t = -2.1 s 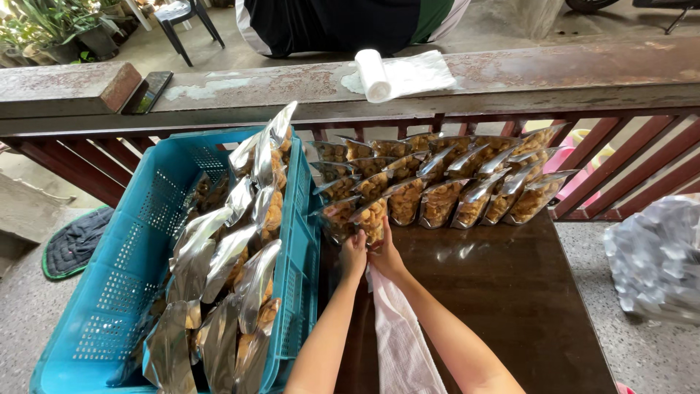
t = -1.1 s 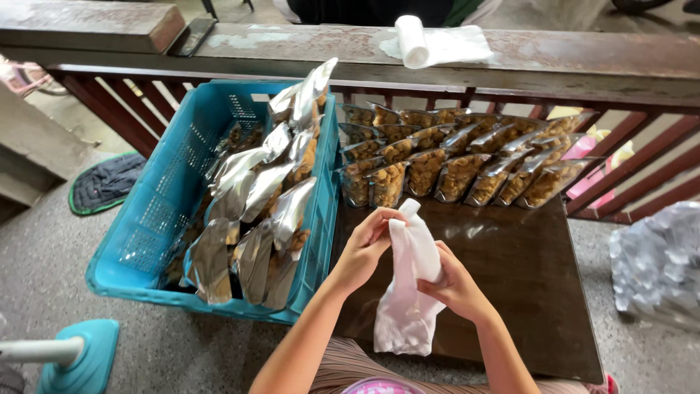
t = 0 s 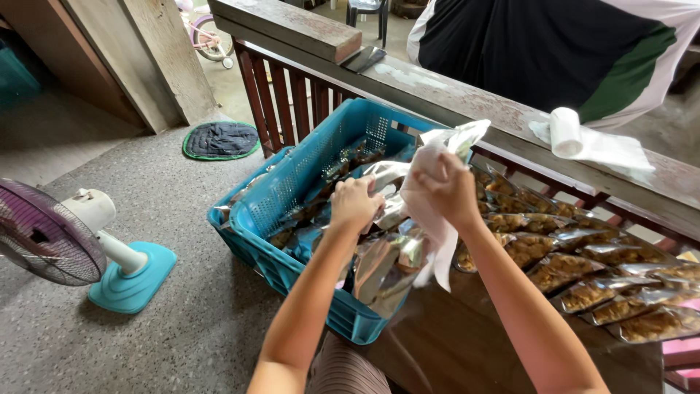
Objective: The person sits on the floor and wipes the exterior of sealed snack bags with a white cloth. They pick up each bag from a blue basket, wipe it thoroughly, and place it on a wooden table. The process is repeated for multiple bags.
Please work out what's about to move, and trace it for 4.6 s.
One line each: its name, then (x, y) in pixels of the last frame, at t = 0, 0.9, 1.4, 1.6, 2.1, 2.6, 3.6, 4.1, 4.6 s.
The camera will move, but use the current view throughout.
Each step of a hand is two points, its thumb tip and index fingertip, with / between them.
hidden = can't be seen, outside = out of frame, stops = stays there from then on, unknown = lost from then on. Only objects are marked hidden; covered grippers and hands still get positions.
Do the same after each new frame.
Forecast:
white cloth: (431, 208) (531, 291) outside outside outside outside outside outside outside
clear and silver snack bag: (383, 181) (446, 311) outside outside outside outside outside outside outside
left hand: (384, 199)/(372, 181) (510, 252)/(516, 239) (537, 363)/(533, 360) (542, 377)/(521, 376) outside/(538, 388) outside (540, 377)/(548, 384) (530, 355)/(535, 359) outside/(549, 387)
right hand: (414, 175)/(426, 159) (545, 303)/(558, 264) outside outside outside outside outside outside outside/(555, 388)

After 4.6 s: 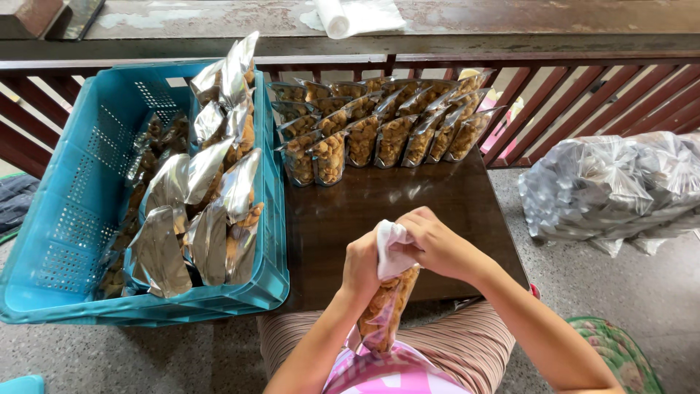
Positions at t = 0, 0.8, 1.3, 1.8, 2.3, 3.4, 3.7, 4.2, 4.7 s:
white cloth: (392, 248) (415, 258) (424, 241) (417, 250) (385, 297) (405, 237) (425, 261) (424, 285) (428, 260)
clear and silver snack bag: (385, 293) (388, 303) (374, 263) (383, 257) (379, 260) (389, 267) (387, 257) (397, 253) (365, 214)
left hand: (397, 249)/(393, 233) (390, 237)/(397, 234) (337, 197)/(345, 210) (335, 196)/(352, 205) (363, 232)/(382, 238) (361, 268)/(398, 240) (389, 266)/(394, 250) (390, 236)/(399, 235) (345, 200)/(358, 197)
right hand: (405, 252)/(399, 230) (416, 260)/(413, 240) (431, 226)/(423, 223) (398, 265)/(411, 228) (386, 296)/(381, 258) (399, 231)/(402, 196) (437, 199)/(422, 186) (434, 217)/(422, 209) (450, 280)/(439, 278)

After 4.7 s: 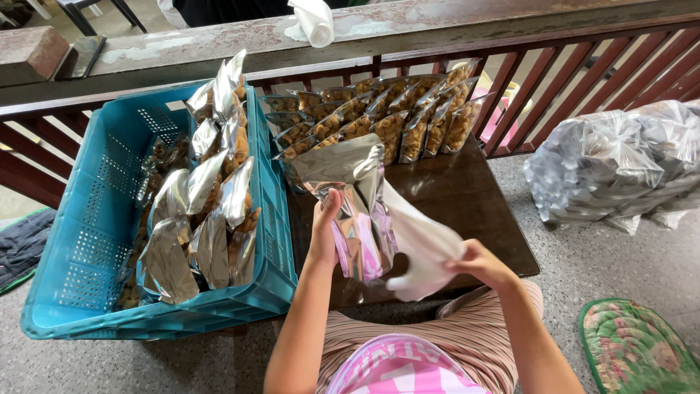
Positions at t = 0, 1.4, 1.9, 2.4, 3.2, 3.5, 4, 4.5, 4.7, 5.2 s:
white cloth: (424, 246) (396, 240) (400, 244) (415, 275) (398, 223) (401, 238) (432, 242) (373, 213) (373, 215) (376, 222)
clear and silver snack bag: (352, 206) (362, 206) (351, 201) (367, 208) (376, 201) (365, 196) (371, 192) (354, 149) (348, 154) (344, 159)
left hand: (330, 193)/(346, 190) (357, 234)/(386, 208) (311, 199)/(340, 183) (318, 191)/(345, 181) (363, 206)/(381, 193) (339, 191)/(363, 184) (366, 180)/(368, 176) (351, 164)/(339, 144) (344, 162)/(335, 170) (362, 228)/(356, 223)
right hand: (446, 264)/(437, 263) (384, 232)/(389, 201) (387, 270)/(395, 230) (404, 261)/(401, 247) (381, 229)/(384, 208) (391, 264)/(393, 241) (420, 239)/(430, 206) (364, 184)/(369, 152) (356, 190)/(354, 162) (370, 221)/(366, 200)

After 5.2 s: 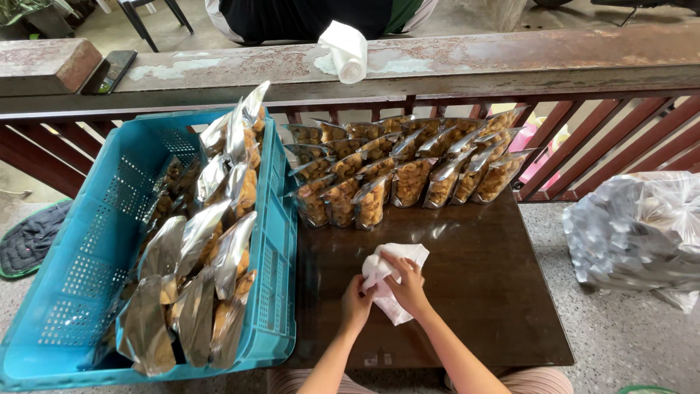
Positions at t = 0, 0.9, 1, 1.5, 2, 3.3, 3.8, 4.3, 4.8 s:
white cloth: (394, 279) (360, 292) (350, 289) (239, 287) (233, 311) (476, 341) (515, 341) (450, 320) (426, 309)
clear and silver snack bag: (147, 326) (147, 326) (147, 326) (152, 304) (127, 323) (401, 380) (398, 370) (402, 384) outside
left hand: (377, 284)/(371, 276) (294, 292)/(294, 276) (235, 284)/(236, 272) (149, 313)/(115, 295) (62, 338)/(23, 345) (402, 306)/(400, 317) (395, 293)/(397, 300) (403, 317)/(406, 300) (405, 329)/(420, 321)
right hand: (387, 278)/(385, 253) (387, 265)/(381, 249) (366, 259)/(361, 241) (250, 273)/(240, 212) (240, 288)/(231, 223) (527, 332)/(488, 307) (528, 330)/(533, 311) (425, 351)/(424, 328) (422, 343)/(414, 322)

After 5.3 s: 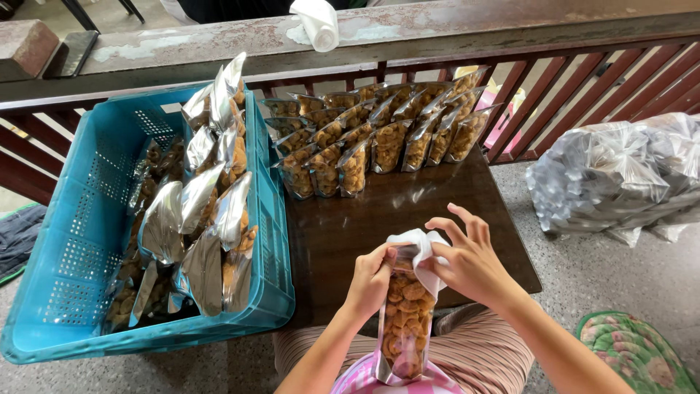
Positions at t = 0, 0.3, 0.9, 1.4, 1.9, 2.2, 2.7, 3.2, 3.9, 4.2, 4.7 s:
white cloth: (424, 254) (419, 251) (438, 239) (408, 238) (447, 272) (416, 245) (452, 227) (423, 249) (399, 213) (405, 201) (410, 210)
clear and silver snack bag: (405, 315) (410, 316) (414, 306) (418, 313) (399, 308) (406, 313) (410, 276) (398, 252) (393, 241) (394, 240) (387, 240)
left hand: (392, 252)/(407, 246) (399, 262)/(414, 244) (403, 247)/(405, 249) (407, 262)/(412, 255) (397, 241)/(395, 244) (402, 254)/(411, 245) (381, 212)/(384, 219) (402, 223)/(398, 209) (386, 241)/(396, 212) (379, 238)/(390, 206) (373, 250)/(381, 208)
right hand: (427, 267)/(423, 254) (416, 278)/(408, 262) (453, 258)/(450, 251) (426, 266)/(415, 234) (445, 269)/(440, 252) (422, 259)/(414, 237) (452, 248)/(434, 239) (431, 262)/(426, 229) (397, 242)/(399, 213) (414, 218)/(411, 194) (396, 238)/(405, 214)

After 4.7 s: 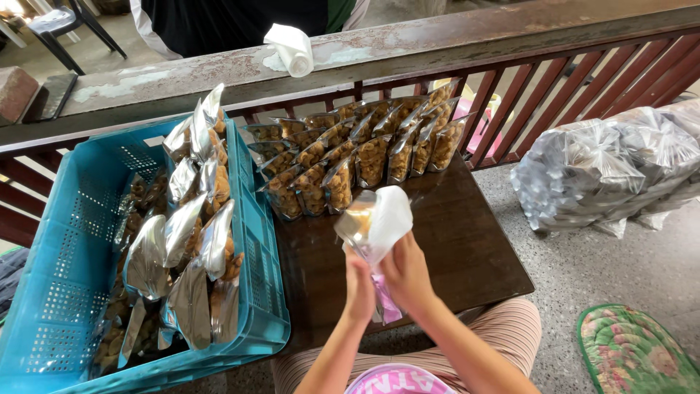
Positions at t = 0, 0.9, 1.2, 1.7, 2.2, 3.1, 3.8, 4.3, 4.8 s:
white cloth: (388, 221) (397, 258) (391, 287) (396, 224) (385, 265) (408, 293) (392, 264) (387, 255) (404, 256)
clear and silver snack bag: (366, 252) (346, 228) (369, 223) (378, 246) (358, 223) (379, 225) (371, 186) (364, 179) (364, 179)
left hand: (351, 263)/(360, 221) (312, 225)/(335, 220) (324, 210)/(341, 198) (357, 242)/(377, 216) (328, 228)/(347, 206) (367, 209)/(368, 194) (374, 190)/(356, 189) (381, 203)/(366, 193) (397, 217)/(394, 207)
right hand: (377, 249)/(384, 225) (387, 282)/(396, 245) (402, 285)/(401, 266) (376, 250)/(379, 226) (367, 278)/(385, 241) (417, 250)/(435, 239) (371, 194)/(387, 177) (387, 195)/(395, 185) (418, 219)/(420, 211)

